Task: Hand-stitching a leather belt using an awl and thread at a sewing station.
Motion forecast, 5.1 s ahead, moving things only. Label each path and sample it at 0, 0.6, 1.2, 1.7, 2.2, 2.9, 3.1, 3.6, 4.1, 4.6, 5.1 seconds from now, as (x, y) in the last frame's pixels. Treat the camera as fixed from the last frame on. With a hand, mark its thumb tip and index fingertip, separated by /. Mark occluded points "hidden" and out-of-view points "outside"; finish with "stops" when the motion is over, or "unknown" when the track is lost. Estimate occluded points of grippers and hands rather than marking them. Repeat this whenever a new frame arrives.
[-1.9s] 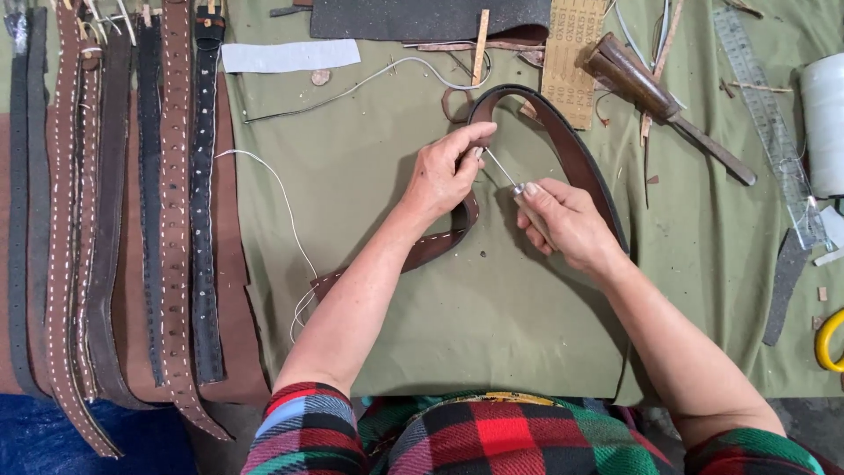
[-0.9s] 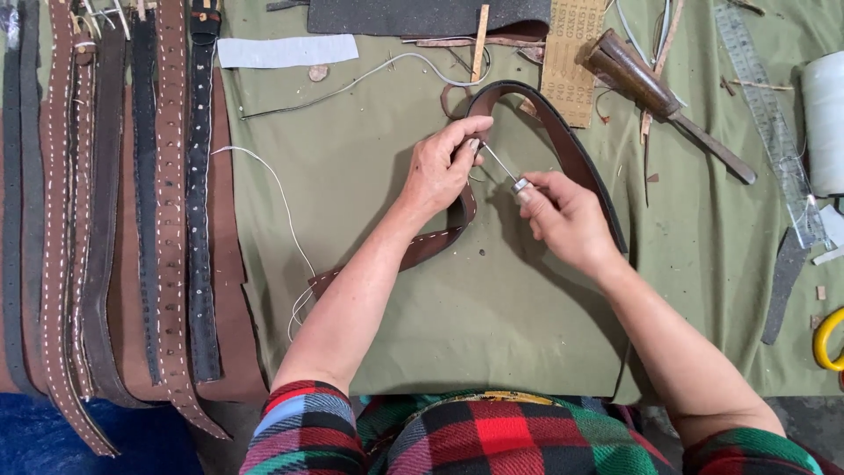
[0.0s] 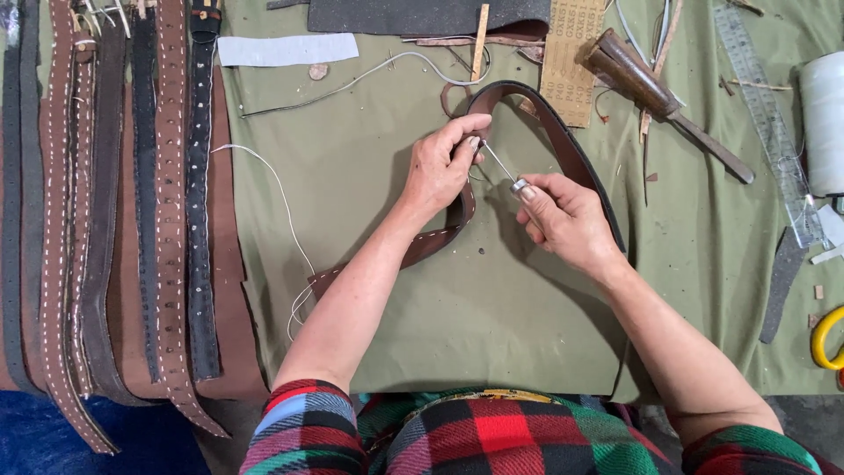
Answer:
brown leather belt being stitched: (484, 100) (482, 101) (484, 102) (482, 101) (480, 101) (462, 122) (466, 123) (472, 117) (481, 124) (498, 136) (494, 138)
wooden-handled awl: (526, 193) (528, 187) (525, 187) (524, 192) (521, 197) (520, 206) (494, 233) (501, 234) stops
left hand: (470, 139)/(488, 118) (476, 145)/(487, 118) (476, 145)/(487, 115) (475, 145)/(488, 119) (467, 139)/(484, 117) (447, 123)/(453, 94) (450, 122)/(459, 92) (449, 119)/(459, 77) (463, 140)/(466, 100) (484, 155)/(488, 113) (489, 153)/(490, 110)
right hand: (529, 190)/(520, 185) (518, 196)/(531, 170) (518, 194)/(523, 175) (521, 194)/(516, 180) (518, 201)/(512, 186) (515, 221)/(525, 188) (488, 247)/(492, 219) (485, 166)/(510, 107) (506, 162)/(515, 128) (520, 158)/(516, 138) (519, 160)/(515, 145)

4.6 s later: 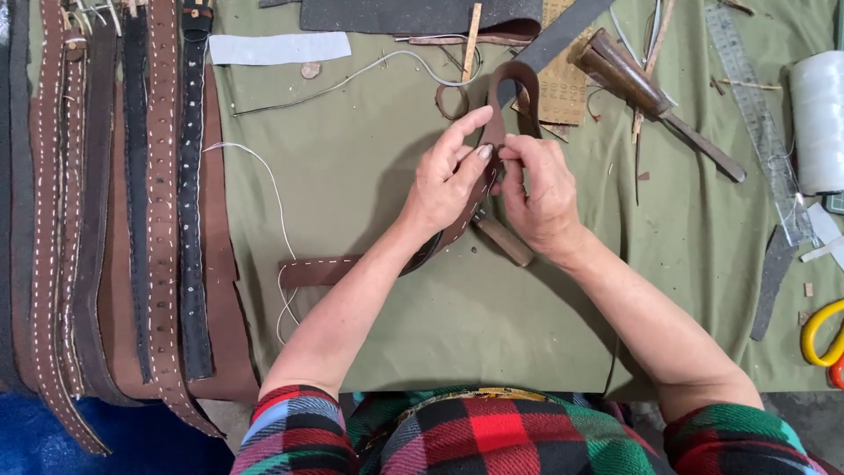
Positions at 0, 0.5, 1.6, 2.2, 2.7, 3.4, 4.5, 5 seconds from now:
brown leather belt being stitched: (492, 135) (487, 136) (484, 133) (483, 137) (484, 139) (475, 133) (481, 153) (475, 145)
scissors with yellow and red handles: (823, 336) (823, 336) (823, 336) (823, 336) (823, 336) (823, 336) outside (565, 298)
left hand: (478, 154)/(482, 112) (483, 152)/(484, 108) (470, 148)/(471, 109) (476, 150)/(476, 112) (478, 149)/(478, 110) (468, 142)/(474, 125) (477, 161)/(480, 136) (467, 156)/(470, 131)
right hand: (514, 156)/(509, 136) (513, 159)/(509, 144) (512, 162)/(517, 152) (517, 156)/(528, 144) (525, 146)/(532, 136) (585, 122)/(577, 125) outside (554, 303)/(581, 254)

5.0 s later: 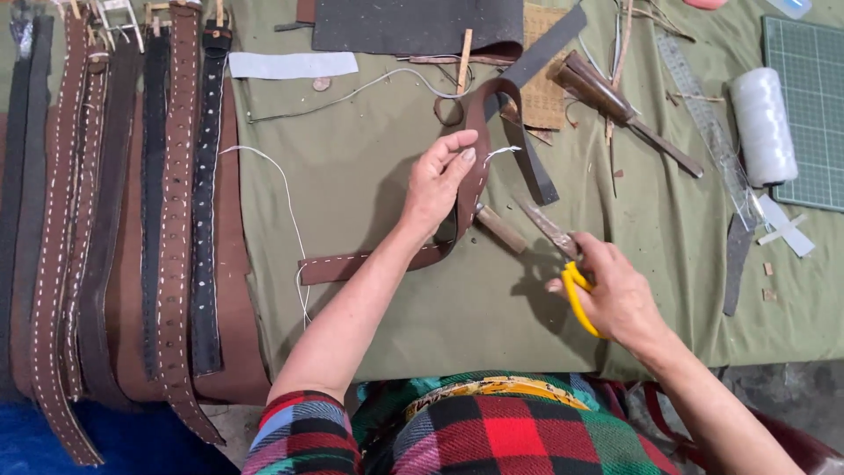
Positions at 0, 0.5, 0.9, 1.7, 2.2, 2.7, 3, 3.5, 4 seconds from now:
brown leather belt being stitched: (476, 142) (479, 148) (479, 147) (480, 147) (475, 149) (489, 152) (499, 155) (491, 146) (532, 179)
scissors with yellow and red handles: (567, 257) (545, 230) (544, 223) (545, 216) (672, 192) (728, 218) stops
left hand: (469, 151)/(471, 131) (472, 151)/(473, 131) (473, 152)/(477, 134) (470, 147)/(477, 134) (471, 149)/(460, 125) (483, 165)/(480, 138) (492, 170)/(488, 140) (485, 162)/(481, 132) (526, 211)/(540, 193)
right hand: (550, 288)/(571, 242) (533, 256)/(548, 211) (540, 246)/(547, 200) (543, 240)/(543, 193) (641, 203)/(673, 186) (694, 203)/(702, 184) (541, 185)/(546, 151) (624, 176)/(641, 143) (538, 162)/(534, 180)

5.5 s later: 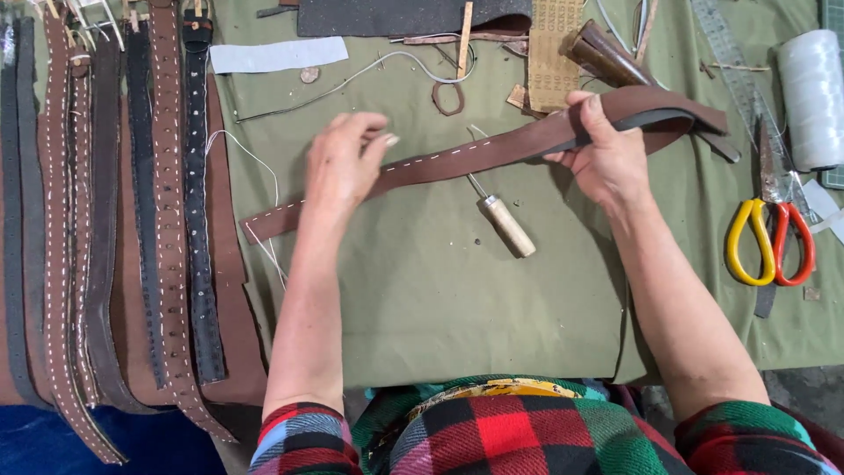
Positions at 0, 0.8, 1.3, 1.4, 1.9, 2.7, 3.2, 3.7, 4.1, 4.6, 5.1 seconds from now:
brown leather belt being stitched: (508, 148) (494, 147) (495, 146) (494, 147) (489, 140) (490, 140) (490, 141) (500, 141) stops
wooden-handled awl: (502, 218) (499, 222) (531, 206) (537, 194) (541, 183) (540, 182) (539, 181) (544, 176) stops
left hand: (395, 149)/(392, 130) (474, 166)/(473, 148) (476, 156)/(475, 139) (474, 155)/(474, 138) (473, 137)/(471, 125) (420, 102)/(418, 110) (476, 152)/(457, 135) (488, 159)/(482, 138) (485, 156)/(482, 106) (487, 154)/(490, 133) (488, 153)/(488, 136)
right hand: (587, 100)/(573, 100) (490, 232)/(491, 198) (531, 224)/(510, 196) (533, 210)/(515, 186) (533, 194)/(521, 182) (532, 190)/(522, 181) (531, 185)/(521, 179) stops

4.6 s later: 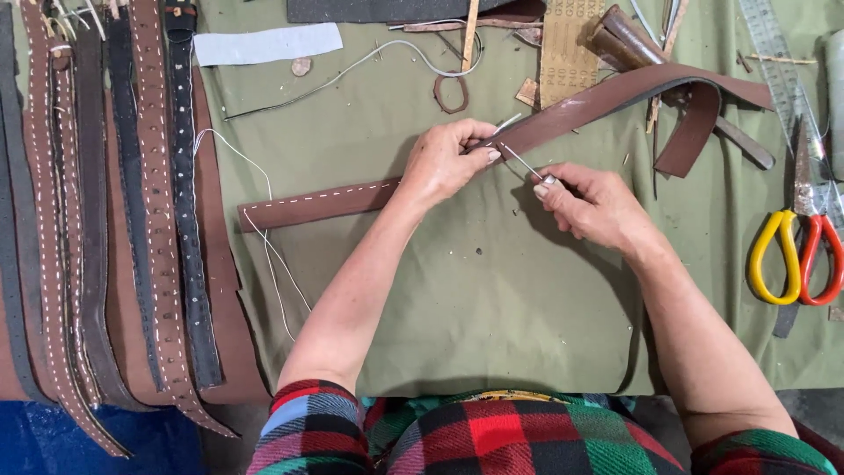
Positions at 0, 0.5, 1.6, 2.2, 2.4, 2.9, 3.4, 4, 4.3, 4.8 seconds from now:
brown leather belt being stitched: (509, 141) (511, 140) (536, 137) (576, 157) (568, 156) (583, 160) (586, 157) (586, 162) (576, 156) (576, 147)
left hand: (493, 157)/(496, 133) (494, 157)/(494, 137) (524, 146)/(536, 134) (555, 175)/(568, 184) (556, 172)/(566, 183) (568, 186)/(565, 185) (572, 180)/(571, 186) (567, 182)/(566, 186) (571, 180)/(572, 181) (564, 171)/(567, 176)
right hand: (539, 189)/(532, 182) (539, 188)/(531, 181) (533, 190)/(541, 163) (617, 125)/(560, 180) (587, 149)/(563, 184) (609, 153)/(565, 169) (606, 151)/(573, 168) (619, 139)/(563, 176) (598, 144)/(561, 183) (591, 124)/(552, 166)

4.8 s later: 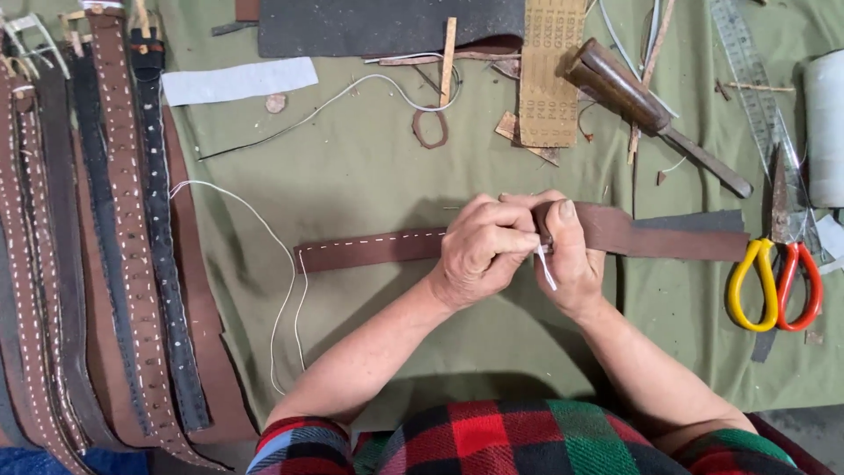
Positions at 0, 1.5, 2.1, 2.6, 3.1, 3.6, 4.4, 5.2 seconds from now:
brown leather belt being stitched: (543, 216) (515, 220) (518, 229) (518, 235) (522, 243) (503, 251) (490, 242) (499, 251)
left hand: (533, 235)/(536, 241) (504, 240)/(516, 251) (510, 251)/(519, 262) (505, 254)/(515, 251) (518, 259)/(506, 227) (507, 282)/(500, 272) (517, 271)/(515, 237) (522, 272)/(519, 249)
right hand: (557, 194)/(521, 232) (539, 208)/(515, 233) (538, 211)/(509, 238) (529, 210)/(496, 249) (543, 221)/(504, 207) (519, 239)/(476, 216) (502, 215)/(466, 228) (505, 221)/(470, 223)

